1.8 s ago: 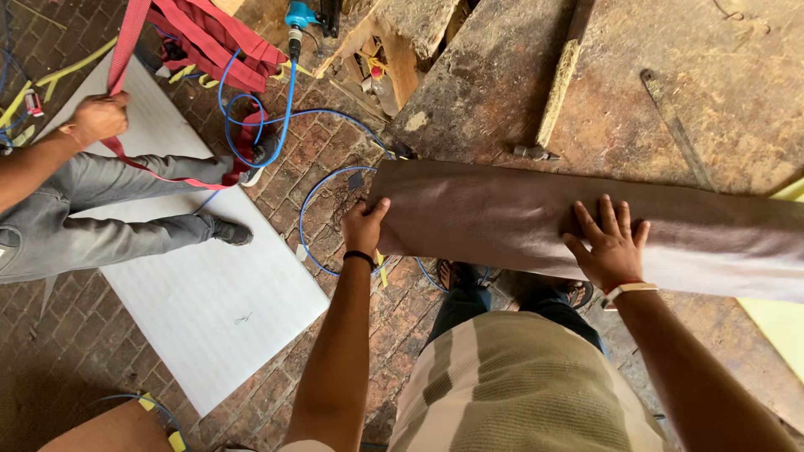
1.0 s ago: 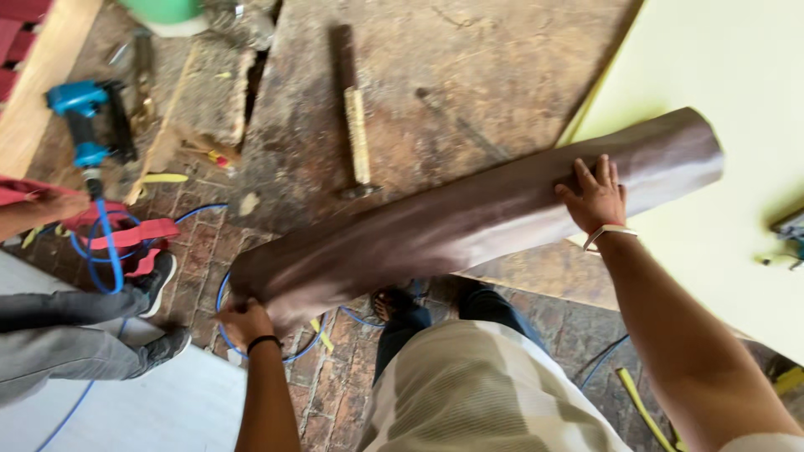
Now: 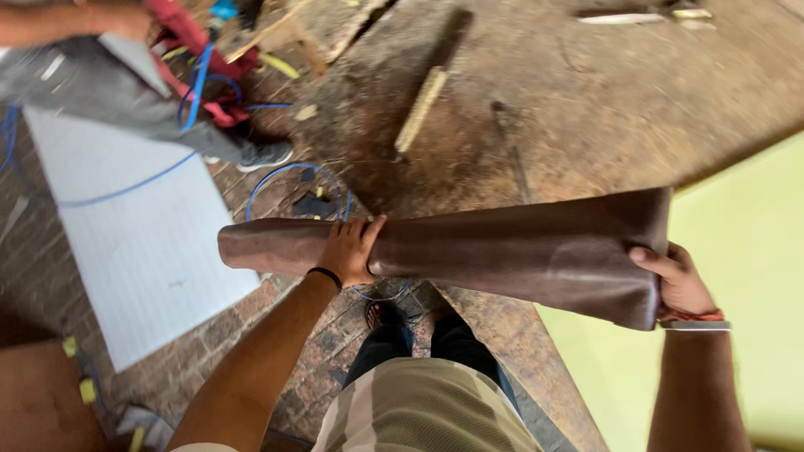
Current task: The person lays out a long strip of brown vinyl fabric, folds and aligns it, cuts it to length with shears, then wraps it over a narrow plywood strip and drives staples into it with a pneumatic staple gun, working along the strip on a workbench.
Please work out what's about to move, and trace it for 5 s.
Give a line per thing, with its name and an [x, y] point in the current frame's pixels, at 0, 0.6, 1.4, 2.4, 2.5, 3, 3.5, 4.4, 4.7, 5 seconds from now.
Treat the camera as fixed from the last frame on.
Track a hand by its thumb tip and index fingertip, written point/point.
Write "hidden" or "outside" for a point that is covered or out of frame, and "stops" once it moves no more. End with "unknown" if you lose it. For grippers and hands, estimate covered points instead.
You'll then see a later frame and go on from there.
brown vinyl-covered plywood strip: [465, 249] [252, 221] [195, 262] [208, 266] [212, 266] [212, 265] [214, 264] [235, 254] [240, 264] [228, 267]
left hand: [371, 281]/[379, 218] [235, 242]/[246, 220] [186, 262]/[185, 256] [188, 275]/[208, 269] [193, 269]/[212, 263] [194, 276]/[206, 263] [191, 268]/[210, 255] [217, 241]/[193, 244] [207, 266]/[220, 254] [199, 262]/[202, 255]
right hand: [633, 247]/[618, 241] [236, 238]/[251, 227] [214, 259]/[206, 248] [211, 248]/[197, 247] [211, 252]/[197, 248] [204, 248]/[195, 243] [213, 254]/[208, 243] [201, 221]/[215, 230] [201, 225]/[209, 236] [192, 231]/[202, 241]

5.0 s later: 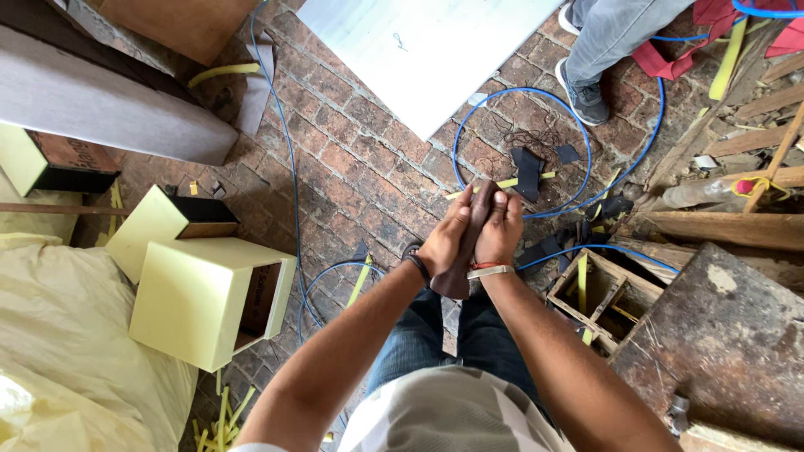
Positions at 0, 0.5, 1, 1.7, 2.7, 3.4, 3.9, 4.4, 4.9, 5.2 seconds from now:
brown vinyl-covered plywood strip: [469, 239] [469, 217] [455, 220] [435, 216] [445, 195] [416, 199] [403, 195] [406, 194] [422, 208] [451, 208]
blue pneumatic staple gun with hose: hidden hidden hidden outside outside [467, 177] [455, 207] [452, 199] [592, 134] outside
left hand: [466, 206]/[470, 184] [479, 197]/[462, 158] [443, 187]/[457, 175] [423, 190]/[402, 158] [430, 182]/[411, 147] [416, 196]/[403, 147] [408, 197]/[387, 152] [413, 178]/[386, 146] [423, 194]/[399, 161] [454, 193]/[432, 154]
right hand: [504, 189]/[492, 195] [495, 166]/[476, 167] [478, 174]/[472, 181] outside [744, 126]/[795, 102] [476, 208]/[462, 177] [468, 236]/[472, 223] [461, 229]/[459, 217] [557, 162]/[564, 161] outside

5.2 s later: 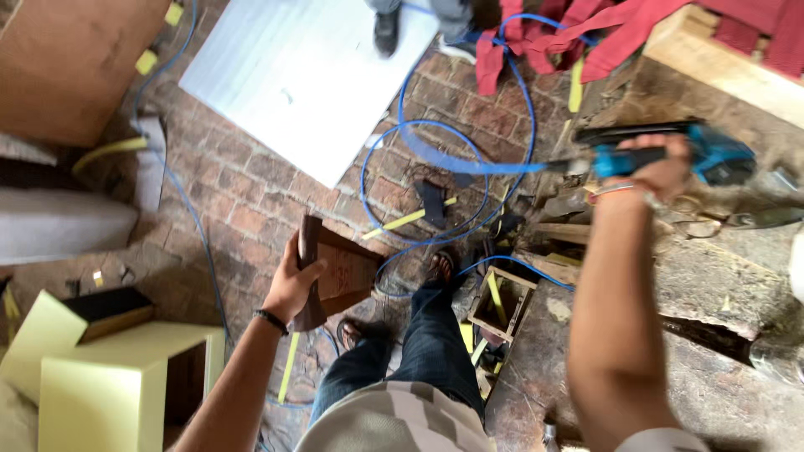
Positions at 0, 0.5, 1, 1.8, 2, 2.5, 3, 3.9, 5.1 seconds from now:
brown vinyl-covered plywood strip: [329, 272] [334, 262] [293, 320] [204, 211] [243, 208] [186, 334] [191, 306] [288, 270] [315, 287]
blue pneumatic staple gun with hose: [672, 153] [689, 143] hidden hidden hidden hidden hidden hidden hidden
left hand: [327, 259]/[304, 225] [337, 257]/[315, 221] [311, 289]/[307, 252] [192, 325]/[172, 308] [170, 346]/[144, 331] [161, 362]/[153, 353] [121, 368]/[100, 326] [255, 272]/[266, 264] [319, 314]/[316, 286]
right hand: [695, 126]/[679, 128] [517, 179]/[506, 177] [284, 305]/[252, 302] [134, 191]/[96, 119] [183, 200]/[138, 155] [233, 317]/[216, 300] [257, 298]/[253, 271] [292, 278]/[284, 251] [334, 305]/[327, 283]

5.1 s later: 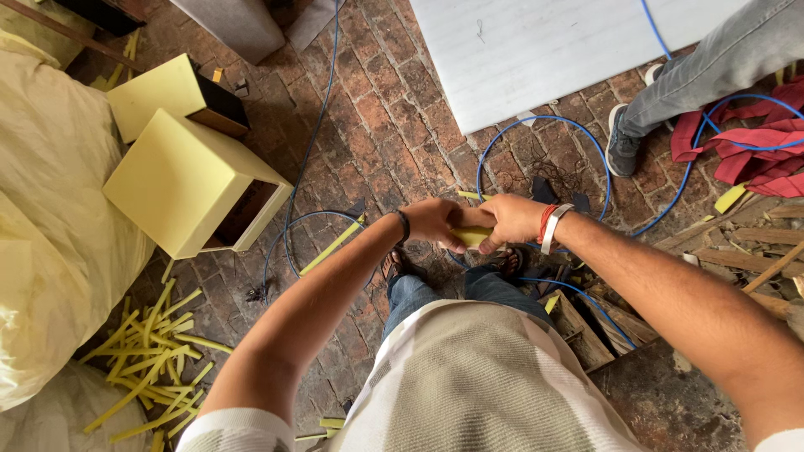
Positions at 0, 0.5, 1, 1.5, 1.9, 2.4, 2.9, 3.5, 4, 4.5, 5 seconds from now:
brown vinyl-covered plywood strip: [471, 229] [471, 210] [463, 207] [463, 212] [463, 202] [457, 190] [432, 215] [450, 209] [477, 215] [479, 201] [503, 196]
left hand: [463, 253]/[464, 227] [466, 222]/[468, 195] [447, 230]/[455, 196] [459, 212]/[460, 201] [463, 225]/[479, 186] [455, 204]/[455, 157] [445, 174]/[459, 165] [475, 178]/[475, 147] [499, 176]/[499, 153] [492, 187]/[489, 150] [518, 171]/[516, 135]
right hand: [484, 255]/[482, 232] [478, 224]/[490, 213] [473, 236]/[474, 213] [484, 212]/[491, 212] [478, 205]/[483, 217] [441, 225]/[466, 181] [408, 245]/[453, 203] [426, 214]/[448, 174] [513, 170]/[497, 173] [507, 169]/[494, 174] outside

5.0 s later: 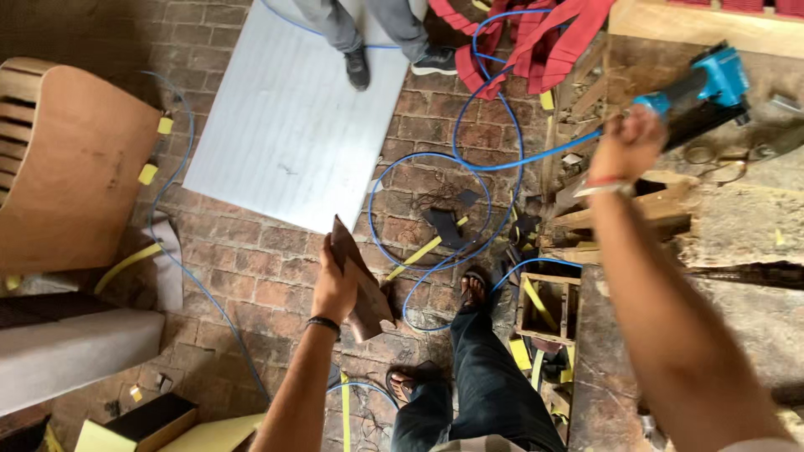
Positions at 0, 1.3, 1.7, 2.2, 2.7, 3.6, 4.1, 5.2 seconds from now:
brown vinyl-covered plywood strip: [362, 286] [292, 322] [287, 322] [270, 318] [263, 325] [360, 308] [406, 366] outside
blue pneumatic staple gun with hose: [693, 94] [314, 302] [303, 308] [264, 346] [253, 341] [701, 125] outside outside
left hand: [348, 264]/[325, 241] [302, 309]/[286, 265] [293, 312]/[280, 271] [286, 296]/[267, 269] [270, 304]/[267, 270] [349, 305]/[332, 269] [364, 339]/[405, 324] [533, 424]/[556, 404]
right hand: [620, 101]/[643, 92] [352, 314]/[355, 296] [353, 315]/[350, 297] [331, 343]/[338, 327] [339, 331]/[347, 317] [747, 113]/[712, 99] [524, 289]/[536, 265] outside

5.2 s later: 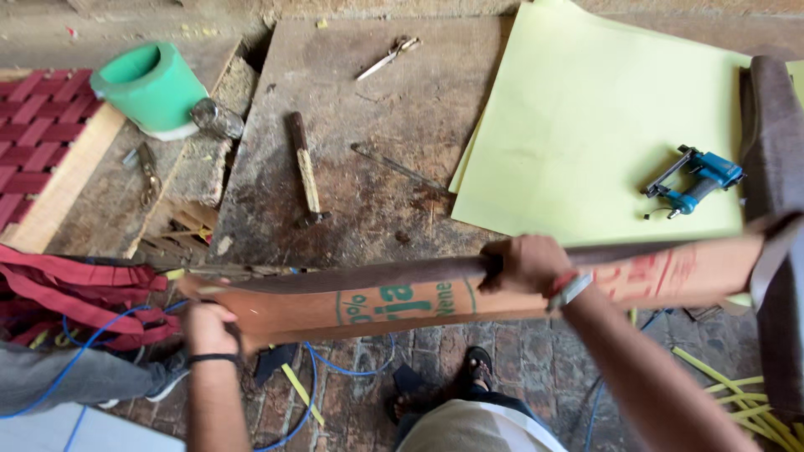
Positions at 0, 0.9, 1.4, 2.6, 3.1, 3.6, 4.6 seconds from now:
brown vinyl-covered plywood strip: [477, 291] [448, 173] [417, 199] [412, 177] [412, 177] [429, 178] [426, 179]
brass-handled shears: [389, 56] [389, 56] [359, 88] [314, 260] [326, 236] [370, 240] [364, 265]
left hand: [225, 300]/[222, 284] [307, 273]/[297, 266] [303, 287]/[293, 289] [292, 252]/[310, 254] [325, 227]/[336, 234] [311, 250]/[314, 250] [309, 257]/[306, 255]
right hand: [479, 292]/[486, 272] [393, 122]/[389, 105] [350, 99]/[352, 86] [371, 277]/[361, 276] [352, 257]/[356, 266] [395, 252]/[411, 239] [388, 274]/[406, 284]

